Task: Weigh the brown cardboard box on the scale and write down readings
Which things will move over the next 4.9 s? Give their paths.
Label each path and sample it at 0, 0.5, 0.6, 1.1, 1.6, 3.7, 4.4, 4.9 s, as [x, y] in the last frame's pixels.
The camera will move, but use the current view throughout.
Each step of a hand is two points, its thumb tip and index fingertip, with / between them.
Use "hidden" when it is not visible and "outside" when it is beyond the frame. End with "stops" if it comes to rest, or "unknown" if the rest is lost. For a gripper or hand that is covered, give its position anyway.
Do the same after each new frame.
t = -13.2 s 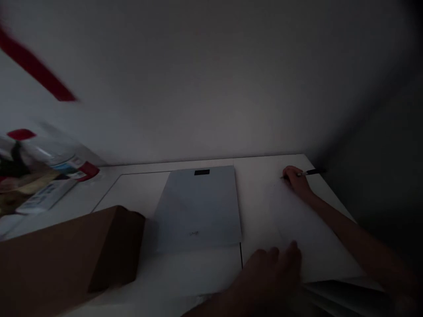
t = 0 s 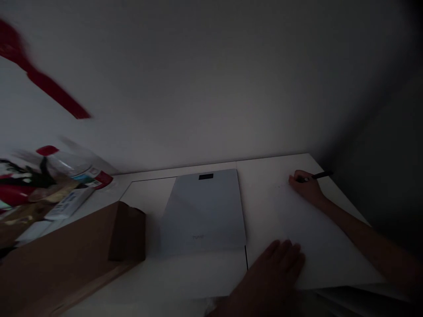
brown cardboard box: [73, 255] [73, 255] [73, 255] [73, 255] [73, 255] [31, 270] [186, 217] [194, 214]
black pen: [312, 177] [309, 177] [309, 178] [313, 177] [291, 193] [288, 192] stops
left hand: [305, 296]/[305, 257] [305, 295]/[304, 258] [305, 294]/[303, 257] [302, 292]/[304, 257] [305, 293]/[304, 259] outside [133, 253]/[145, 230] [107, 225]/[129, 221]
right hand: [290, 177]/[299, 183] [289, 177]/[298, 183] [289, 178]/[298, 183] [290, 178]/[299, 183] [290, 182]/[280, 177] outside/[115, 246] [225, 283]/[235, 224] [262, 207]/[262, 207]

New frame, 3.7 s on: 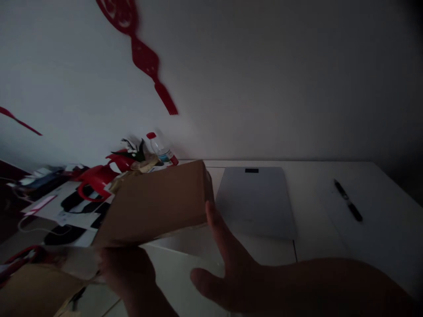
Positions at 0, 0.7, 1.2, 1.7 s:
brown cardboard box: [159, 204] [248, 195] stops
left hand: [137, 241]/[130, 225] [208, 213]/[211, 200] [188, 190]/[196, 193] [212, 185]/[207, 187]
right hand: [187, 285]/[208, 202] [289, 255]/[295, 210] [314, 206]/[311, 207] [316, 204]/[323, 213]

